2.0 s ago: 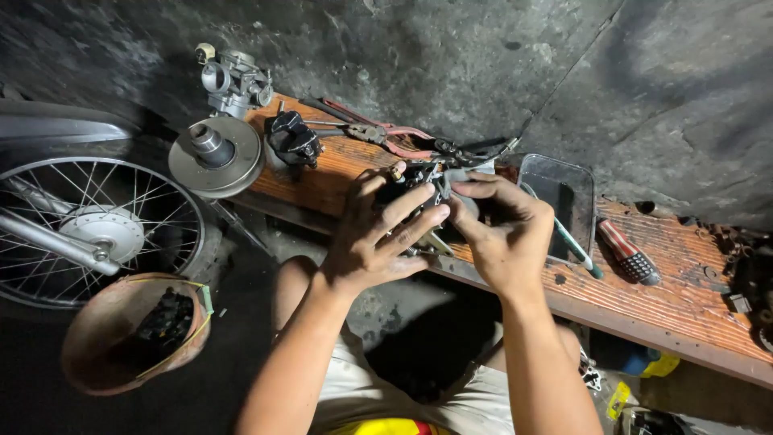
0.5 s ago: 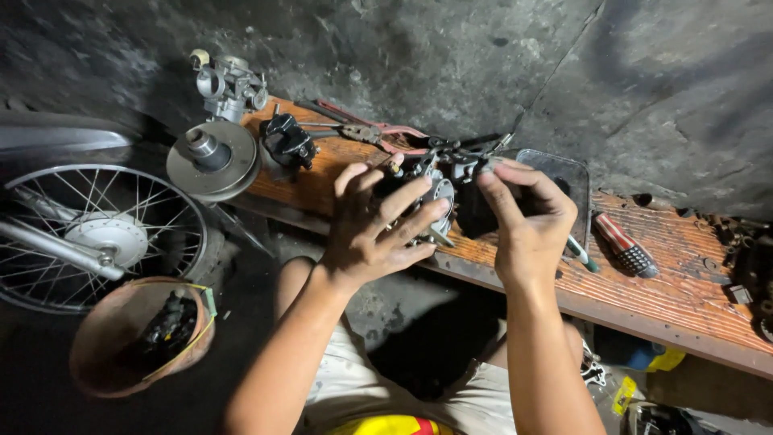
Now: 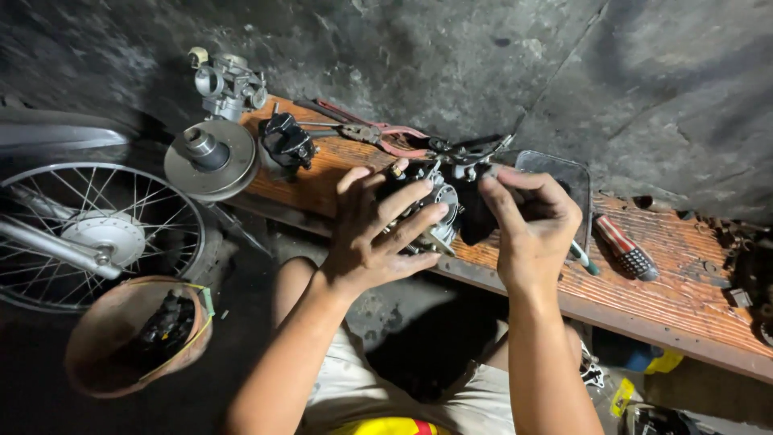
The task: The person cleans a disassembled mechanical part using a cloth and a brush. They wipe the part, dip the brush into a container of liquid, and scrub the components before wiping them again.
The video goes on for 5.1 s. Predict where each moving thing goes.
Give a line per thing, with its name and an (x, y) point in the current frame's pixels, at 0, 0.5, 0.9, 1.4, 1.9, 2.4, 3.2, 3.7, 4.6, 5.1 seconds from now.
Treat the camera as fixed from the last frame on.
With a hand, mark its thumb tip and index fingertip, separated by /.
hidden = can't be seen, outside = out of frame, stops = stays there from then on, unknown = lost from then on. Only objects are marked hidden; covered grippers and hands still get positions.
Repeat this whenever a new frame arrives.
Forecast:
open metal carburetor body: (420, 208) (417, 205) (416, 200) (404, 204) (406, 203) (405, 200) (383, 208) (451, 214) (476, 204) (477, 205)
grey cloth: (483, 203) (495, 198) (469, 227) (490, 204) (483, 212) (448, 234) (399, 140) (406, 145) stops
left hand: (444, 241)/(451, 209) (439, 238)/(437, 201) (425, 227)/(433, 211) (421, 219)/(414, 215) (409, 227)/(395, 167) (419, 212)/(416, 217) (412, 235)/(371, 214) (464, 259)/(443, 199) (452, 242)/(472, 208) (467, 235)/(475, 213)
right hand: (484, 182)/(493, 180) (493, 184)/(536, 171) (444, 226)/(434, 213) (500, 198)/(523, 182) (500, 218)/(511, 212) (440, 228)/(421, 219) (429, 154)/(444, 143) (430, 277)/(460, 156) (439, 245)/(497, 161) (446, 236)/(503, 161)

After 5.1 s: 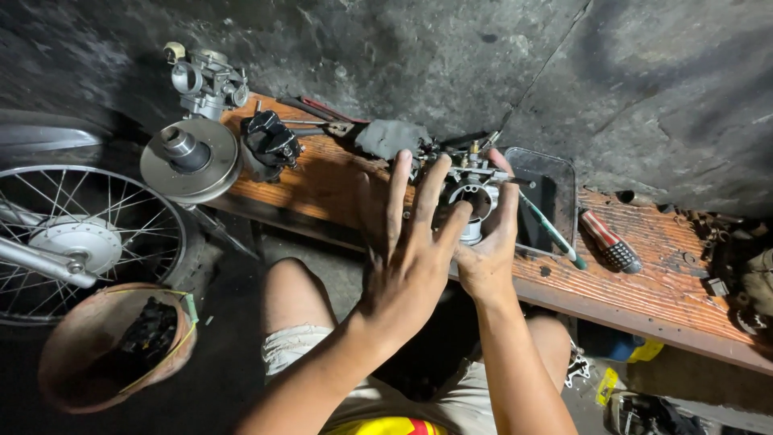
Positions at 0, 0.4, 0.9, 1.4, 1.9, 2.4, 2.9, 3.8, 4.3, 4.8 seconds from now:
open metal carburetor body: (466, 199) (470, 202) (481, 207) (532, 215) (516, 210) (472, 212) (474, 214) (469, 235) (464, 242) (461, 248)
grey cloth: (391, 139) (391, 139) (391, 139) (391, 139) (373, 124) (448, 235) (414, 245) (422, 219) (420, 223) (438, 225)
left hand: (456, 230)/(464, 208) (455, 235)/(468, 202) (459, 256)/(469, 208) (415, 156)/(390, 122) (364, 127)/(354, 116) (465, 230)/(465, 218) (444, 247)/(437, 226) (436, 219)/(436, 195) (434, 219)/(431, 208) (450, 226)/(443, 211)
right hand: (435, 231)/(491, 155) (435, 236)/(497, 158) (435, 253)/(513, 166) (484, 251)/(576, 178) (468, 250)/(563, 172) (434, 241)/(521, 174) (432, 246)/(522, 179) (422, 259)/(497, 210) (419, 265)/(488, 228) (425, 259)/(477, 226)

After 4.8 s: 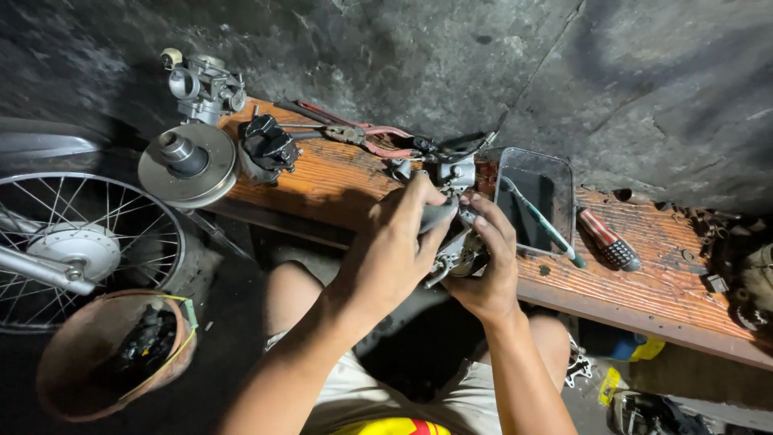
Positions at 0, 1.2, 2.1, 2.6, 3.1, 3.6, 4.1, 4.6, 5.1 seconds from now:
open metal carburetor body: (459, 242) (462, 231) (429, 234) (423, 235) (433, 232) (441, 236) (444, 234) (457, 222) (444, 218)
grey cloth: (435, 217) (399, 218) (379, 215) (399, 210) (402, 208) (400, 211) (436, 229) (422, 253) (423, 239)
left hand: (447, 218)/(440, 204) (387, 182)/(398, 174) (405, 213)/(409, 203) (406, 217)/(411, 207) (421, 216)/(418, 214) (424, 224)/(430, 210) (440, 217)/(454, 213) (436, 242)/(437, 236) (426, 260)/(433, 245)
right hand: (424, 253)/(474, 218) (416, 256)/(491, 213) (412, 260)/(454, 222) (406, 268)/(438, 226) (421, 269)/(455, 221) (411, 259)/(482, 222) (426, 238)/(482, 193) (425, 237)/(489, 194) (429, 228)/(475, 188)

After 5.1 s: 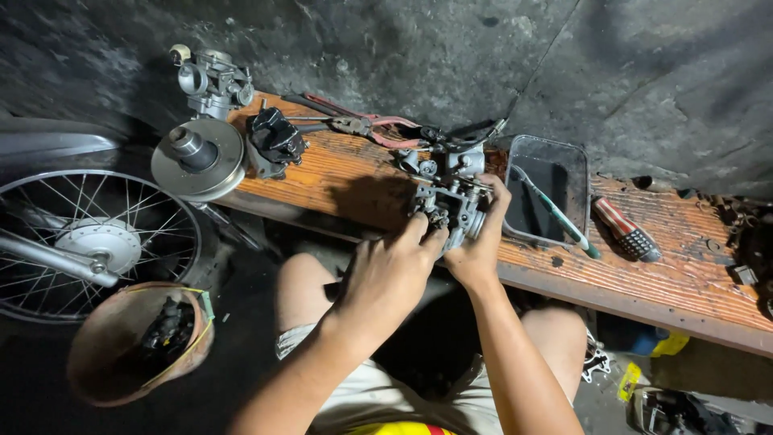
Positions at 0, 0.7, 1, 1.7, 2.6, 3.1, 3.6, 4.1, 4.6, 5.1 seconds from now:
open metal carburetor body: (449, 210) (448, 209) (454, 205) (464, 197) (441, 204) (388, 176) (382, 178) (330, 167) (326, 162) (327, 173)
grey cloth: (429, 232) (444, 231) (452, 247) (326, 118) (331, 118) (331, 118) (331, 118) (331, 118) (326, 104) (318, 134)
left hand: (431, 254)/(439, 238) (462, 231)/(471, 210) (460, 239)/(473, 221) (301, 46)/(295, 28) (458, 240)/(423, 154) (391, 194)/(368, 161) (389, 193)/(364, 163) (356, 180)/(300, 174) (351, 181)/(298, 173) (343, 173)/(309, 159)
right hand: (435, 220)/(482, 179) (438, 216)/(482, 179) (437, 214)/(489, 176) (437, 216)/(496, 169) (421, 224)/(466, 159) (411, 209)/(425, 171) (405, 211)/(409, 189) (388, 142)/(398, 99) (353, 109)/(349, 105) (316, 170)/(321, 160)

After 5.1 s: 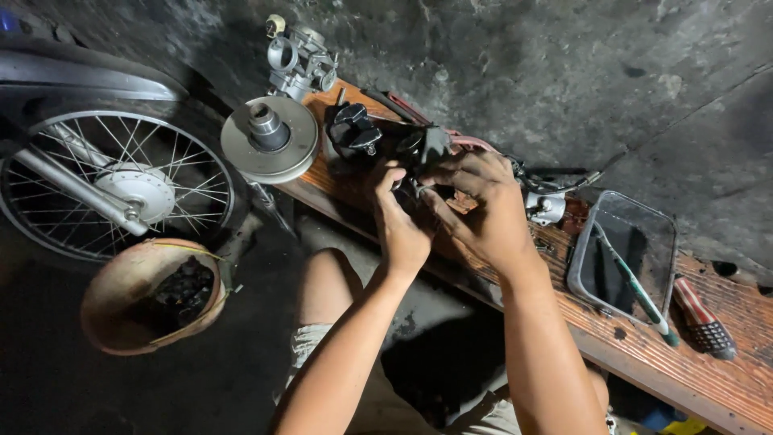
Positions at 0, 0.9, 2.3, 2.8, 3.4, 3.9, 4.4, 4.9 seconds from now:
open metal carburetor body: (418, 191) (425, 177) (419, 173) (420, 175) (438, 183) (463, 209) stops
grey cloth: (432, 155) (456, 156) (448, 173) (461, 144) (423, 122) stops
left hand: (432, 194)/(407, 173) (439, 203)/(404, 173) (424, 193)/(394, 175) (431, 202)/(389, 175) (446, 217)/(410, 173) (459, 238)/(444, 188) (462, 237)/(449, 185) (475, 235)/(450, 190)
right hand: (423, 193)/(430, 184) (465, 173)/(467, 166) (435, 208)/(439, 208) (480, 131)/(485, 131) (499, 248)/(508, 220) (705, 375)/(707, 357) (720, 361)/(725, 353) (710, 350)/(710, 347)

